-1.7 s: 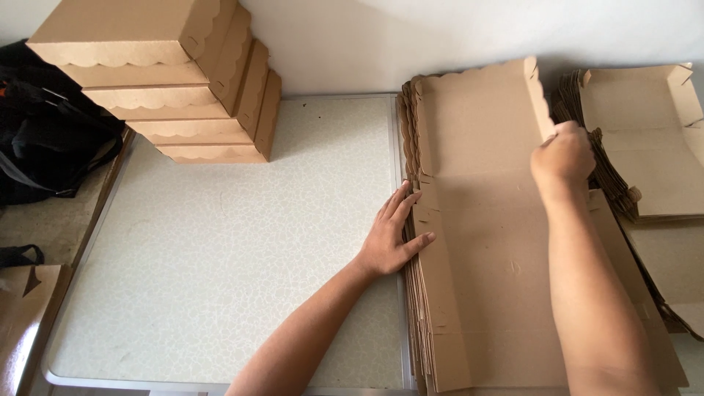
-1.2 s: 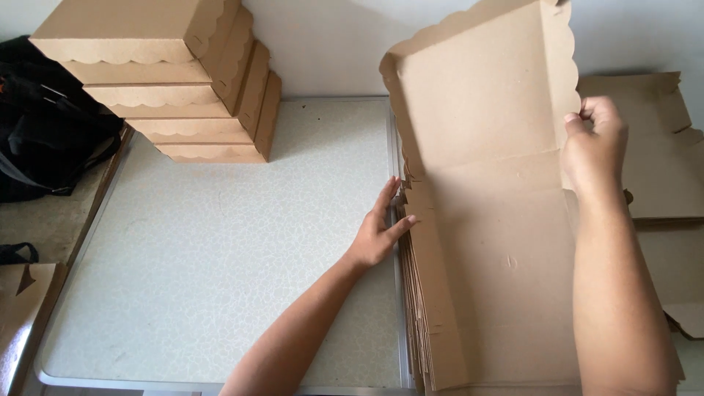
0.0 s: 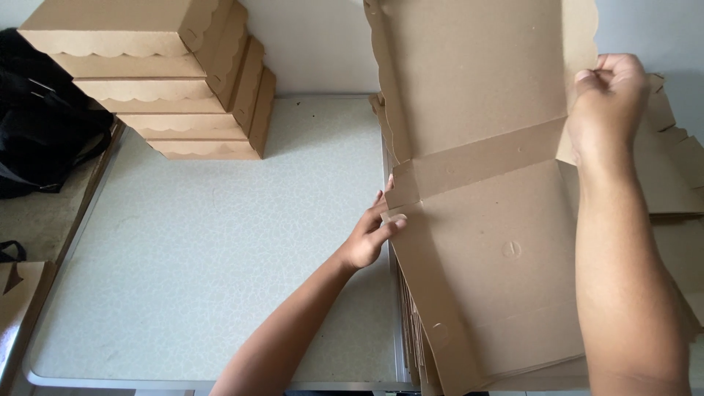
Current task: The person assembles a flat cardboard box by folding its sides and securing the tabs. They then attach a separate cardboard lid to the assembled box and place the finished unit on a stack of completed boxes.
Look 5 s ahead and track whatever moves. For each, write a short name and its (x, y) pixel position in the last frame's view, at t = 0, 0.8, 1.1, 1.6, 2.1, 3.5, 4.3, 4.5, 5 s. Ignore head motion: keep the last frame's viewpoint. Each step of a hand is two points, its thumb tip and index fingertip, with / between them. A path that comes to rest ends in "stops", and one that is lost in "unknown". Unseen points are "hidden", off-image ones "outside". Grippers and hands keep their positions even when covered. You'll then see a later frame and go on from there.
brown cardboard box blank with scalloped lid: (495, 187) (394, 218) (389, 223) (398, 217) (370, 217) (342, 196) (324, 194) stops
flat scalloped cardboard box blank: hidden (498, 235) (498, 235) (501, 218) (494, 218) (485, 209) stops
left hand: (402, 220)/(417, 211) (303, 209)/(327, 184) (314, 187)/(326, 174) (317, 190)/(325, 178) (301, 192)/(308, 171) (444, 337)/(405, 306) (371, 240)/(361, 250) (382, 249)/(373, 261) (393, 250)/(388, 265)
right hand: (588, 77)/(592, 63) (451, 145)/(438, 118) (465, 135)/(464, 114) (507, 145)/(515, 141) (538, 141)/(542, 141) (424, 170)/(415, 167) (405, 234)/(400, 196) (399, 246)/(401, 190) (395, 242)/(401, 199)

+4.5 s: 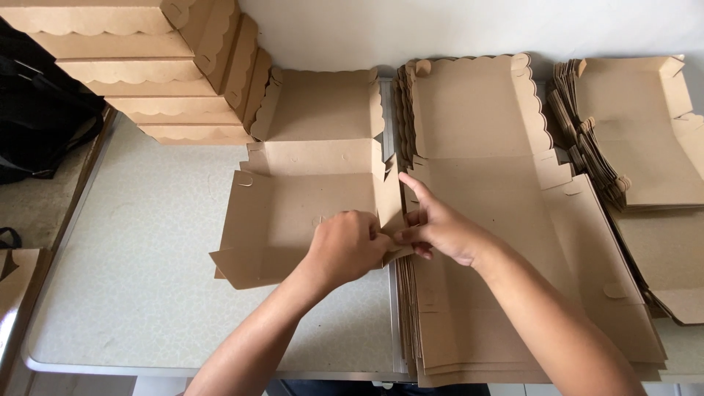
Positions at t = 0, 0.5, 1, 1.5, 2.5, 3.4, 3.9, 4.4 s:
brown cardboard box blank with scalloped lid: (317, 185) (320, 182) (321, 178) (320, 175) (321, 176) (322, 171) (358, 146) (395, 149)
left hand: (378, 241)/(369, 253) (389, 242)/(385, 257) (391, 233)/(387, 247) (391, 226)/(388, 240) (385, 235)/(387, 227) (386, 224)/(369, 210) (290, 156)/(275, 164) (328, 208)/(308, 238)
right hand: (396, 237)/(399, 179) (392, 234)/(399, 188) (393, 229)/(403, 193) (393, 223)/(402, 194) (384, 238)/(387, 220) (393, 222)/(392, 198) (472, 163)/(476, 140) (507, 157)/(507, 140)

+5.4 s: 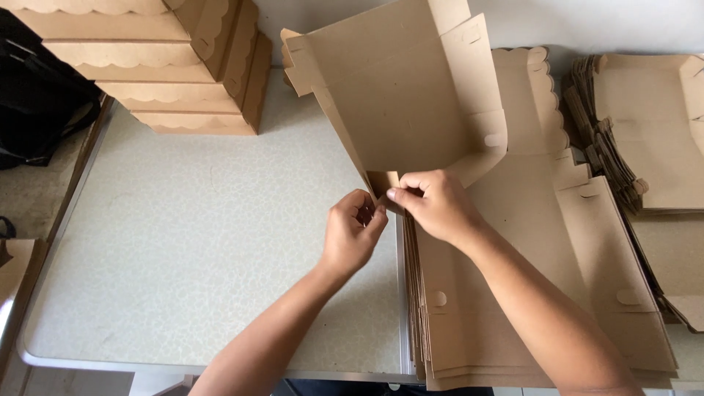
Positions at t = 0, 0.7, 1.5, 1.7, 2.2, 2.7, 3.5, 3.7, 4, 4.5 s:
right hand: (394, 191)/(409, 207) (390, 197)/(412, 211) (389, 201)/(396, 209) (390, 198)/(394, 207) (392, 200)/(391, 203) (392, 209)/(387, 206) (393, 204)/(390, 201) (392, 206)/(391, 197) (397, 203)/(392, 191) (394, 204)/(384, 195)

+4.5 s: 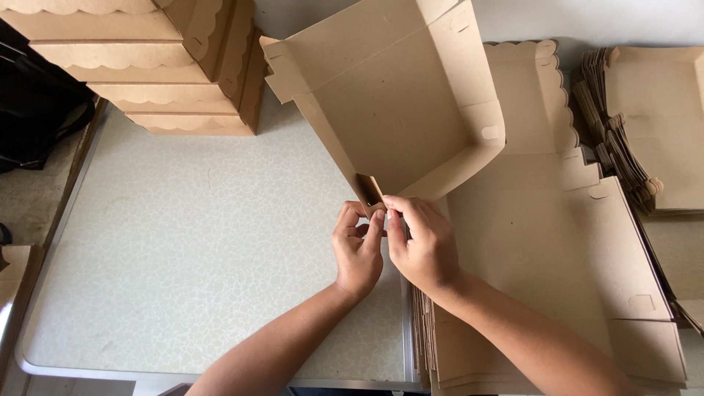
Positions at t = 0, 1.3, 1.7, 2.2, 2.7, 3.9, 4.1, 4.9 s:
brown cardboard box blank with scalloped lid: (389, 93) (379, 93) (375, 93) (375, 92) (371, 94) stops
right hand: (394, 210)/(384, 201) (388, 209)/(389, 178) (388, 206)/(389, 182) (390, 204)/(387, 187) (395, 206)/(387, 183) (386, 203)/(387, 201) (384, 203)/(385, 201) (395, 203)/(381, 185)

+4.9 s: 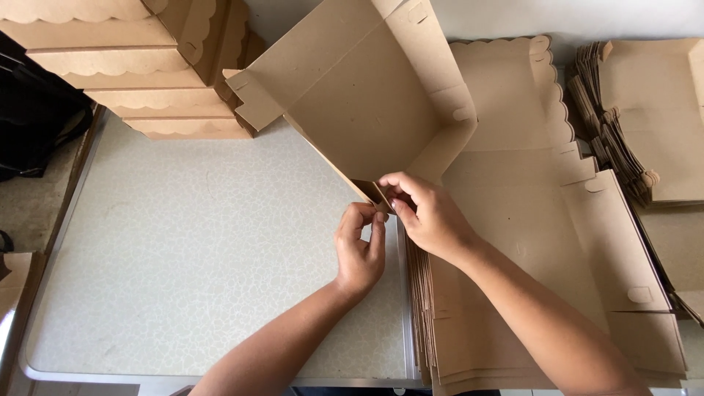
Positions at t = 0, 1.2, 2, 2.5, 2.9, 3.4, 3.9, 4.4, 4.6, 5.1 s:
brown cardboard box blank with scalloped lid: (363, 93) (358, 90) (362, 117) (372, 134) (362, 135) (378, 158) (396, 172) (403, 159) (404, 164) (406, 171)
left hand: (377, 212)/(381, 220) (381, 212)/(385, 203) (300, 181)/(282, 153) (311, 193)/(270, 135) (303, 198)/(260, 156) (313, 222)/(296, 158) (309, 211)/(302, 166) (318, 182)/(321, 181) (321, 182)/(329, 182) (322, 180)/(329, 182)
right hand: (393, 201)/(378, 184) (388, 214)/(375, 178) (352, 240)/(348, 229) (383, 199)/(388, 176) (354, 177)/(358, 159) (229, 103)/(267, 104) (309, 93)/(295, 107) (344, 157)/(338, 137) (343, 174)/(340, 165) (339, 179)/(341, 178)

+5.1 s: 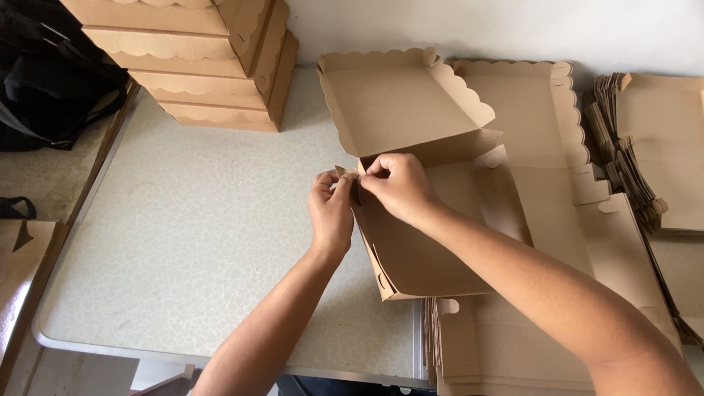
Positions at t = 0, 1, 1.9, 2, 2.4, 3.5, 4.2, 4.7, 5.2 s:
left hand: (348, 177)/(354, 180) (355, 177)/(355, 189) (357, 178)/(355, 191) (356, 178)/(354, 190) (358, 178)/(355, 192) (355, 178)/(354, 192) (344, 175)/(360, 189) (354, 186)/(360, 180) (371, 190)/(375, 185)
right hand: (363, 178)/(365, 178) (361, 187)/(368, 187) (363, 182)/(369, 178) (363, 181)/(370, 177) (364, 191)/(369, 189) (364, 195)/(365, 183) (366, 190)/(366, 176) (375, 192)/(377, 181) (383, 192)/(383, 178)

